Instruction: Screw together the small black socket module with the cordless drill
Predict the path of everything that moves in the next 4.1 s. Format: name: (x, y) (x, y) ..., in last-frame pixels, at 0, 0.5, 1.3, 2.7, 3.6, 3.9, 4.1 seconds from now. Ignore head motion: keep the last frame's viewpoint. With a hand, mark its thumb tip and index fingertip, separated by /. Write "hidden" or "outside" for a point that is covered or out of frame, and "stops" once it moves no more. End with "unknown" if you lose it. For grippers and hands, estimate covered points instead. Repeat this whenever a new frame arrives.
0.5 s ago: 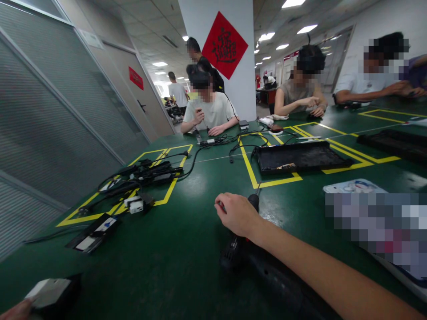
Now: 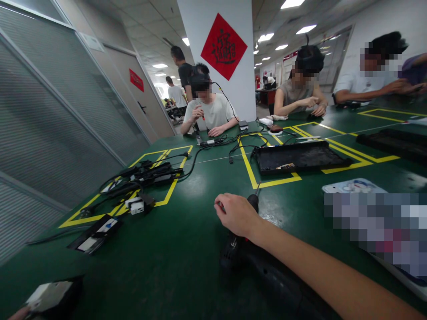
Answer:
small black socket module: hidden (145, 250) (227, 188) (228, 189) (228, 189) stops
black and red cordless drill: (250, 252) (250, 252) (250, 252) (248, 244) (290, 210) (291, 216) (289, 220)
right hand: (216, 207)/(217, 206) (216, 207)/(218, 206) (230, 192)/(233, 187) (252, 273)/(250, 221) (269, 215)/(264, 216) (270, 222)/(266, 228) (267, 228)/(265, 233)

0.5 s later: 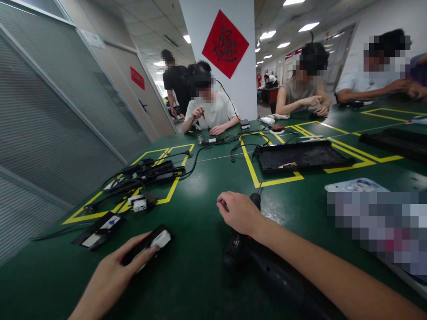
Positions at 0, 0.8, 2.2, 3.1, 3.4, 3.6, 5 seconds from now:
small black socket module: (148, 247) (229, 187) stops
black and red cordless drill: (251, 249) (251, 249) (250, 242) (293, 209) (294, 215) (292, 218) (289, 224)
left hand: (161, 238)/(161, 224) (233, 190)/(236, 182) (233, 191)/(232, 181) (232, 192)/(232, 180) (231, 192)/(231, 180) (231, 193)/(231, 181) (230, 195)/(232, 185)
right hand: (218, 205)/(220, 204) (232, 190)/(235, 186) (254, 271)/(252, 219) (272, 213)/(267, 214) (274, 221)/(269, 226) (270, 226)/(268, 232) (265, 232)/(267, 240)

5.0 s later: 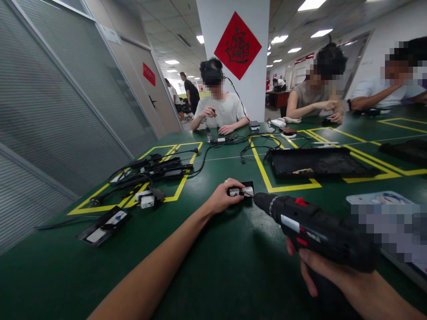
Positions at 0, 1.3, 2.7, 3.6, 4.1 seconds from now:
right hand: (294, 245)/(293, 253) (299, 247)/(305, 272) (297, 247)/(294, 257) stops

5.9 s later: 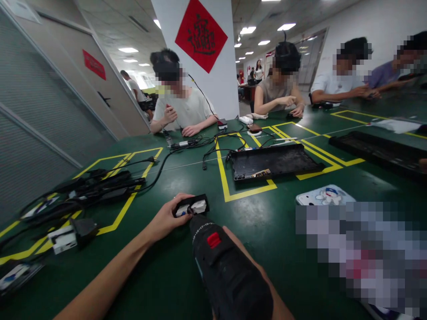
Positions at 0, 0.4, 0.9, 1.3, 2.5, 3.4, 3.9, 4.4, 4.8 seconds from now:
black and red cordless drill: hidden (216, 265) (217, 269) (220, 274) hidden hidden (233, 288) (247, 277) (241, 277)

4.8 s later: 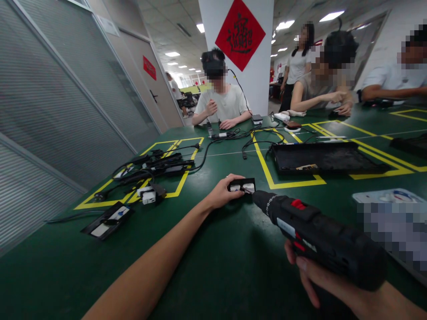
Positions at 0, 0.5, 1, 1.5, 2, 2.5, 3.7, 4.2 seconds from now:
right hand: (290, 256)/(290, 265) (289, 257)/(289, 262) (290, 253)/(289, 260) (290, 254)/(288, 260) (289, 255)/(289, 260) (293, 259)/(296, 268) (294, 261)/(293, 260) (291, 261)/(285, 253)

